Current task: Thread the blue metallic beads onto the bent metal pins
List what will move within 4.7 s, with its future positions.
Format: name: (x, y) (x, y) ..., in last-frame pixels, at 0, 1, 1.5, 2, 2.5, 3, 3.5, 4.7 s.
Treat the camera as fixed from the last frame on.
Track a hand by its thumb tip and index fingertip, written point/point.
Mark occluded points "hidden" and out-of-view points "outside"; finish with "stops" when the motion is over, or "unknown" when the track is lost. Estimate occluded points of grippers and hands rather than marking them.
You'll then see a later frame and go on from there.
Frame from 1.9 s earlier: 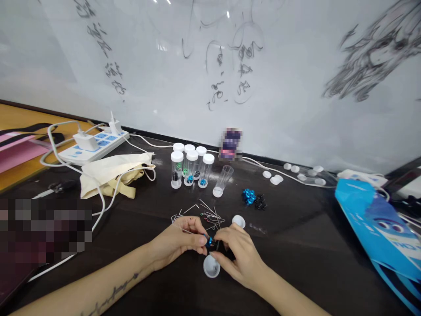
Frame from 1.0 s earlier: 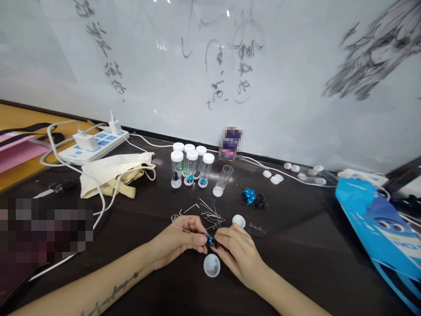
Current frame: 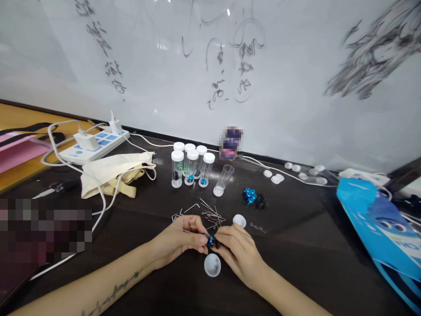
right hand: (218, 246)/(214, 242) (215, 251)/(215, 248) (216, 252)/(216, 248) (215, 251)/(215, 246) (216, 248)/(214, 244) (215, 248)/(214, 247) (217, 250)/(218, 253) (217, 253)/(219, 254)

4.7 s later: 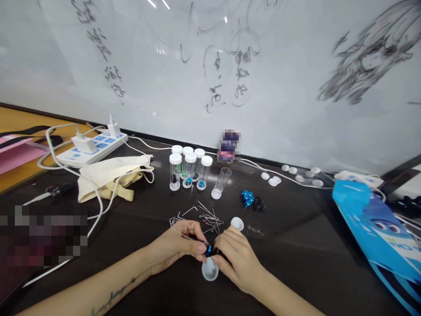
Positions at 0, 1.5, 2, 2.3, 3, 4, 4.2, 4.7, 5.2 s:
right hand: (214, 256)/(216, 257) (212, 259)/(213, 254) (213, 260)/(215, 255) (213, 254)/(213, 252) (212, 258)/(213, 254) (213, 258)/(217, 261) (213, 253)/(211, 251) (213, 260)/(212, 244) (214, 258)/(215, 256)

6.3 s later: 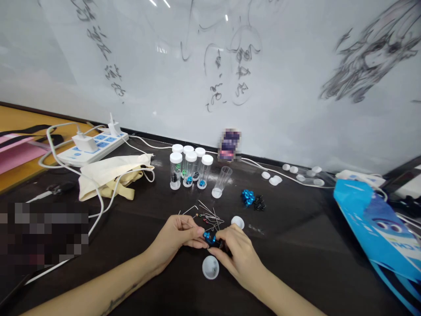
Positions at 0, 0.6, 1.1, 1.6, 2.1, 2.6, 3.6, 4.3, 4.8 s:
left hand: (206, 229)/(197, 236) (209, 234)/(204, 237) (212, 247)/(210, 238) (208, 237)/(204, 234) (208, 240)/(204, 237) (208, 237)/(204, 233) stops
right hand: (212, 248)/(216, 243) (216, 245)/(213, 240) (215, 249)/(211, 243) (218, 246)/(214, 236) (220, 245)/(215, 244) (229, 254)/(214, 234) (230, 251)/(215, 230) (231, 252)/(215, 234) (231, 251)/(215, 230)

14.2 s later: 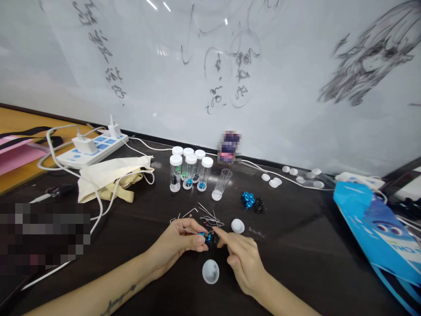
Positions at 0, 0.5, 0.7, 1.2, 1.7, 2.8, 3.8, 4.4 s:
right hand: (231, 262)/(214, 230) (230, 261)/(214, 231) (229, 262)/(214, 231) (230, 263)/(212, 232) (229, 264)/(213, 231) (227, 261)/(213, 230) (216, 249)/(212, 240) (217, 249)/(216, 249)

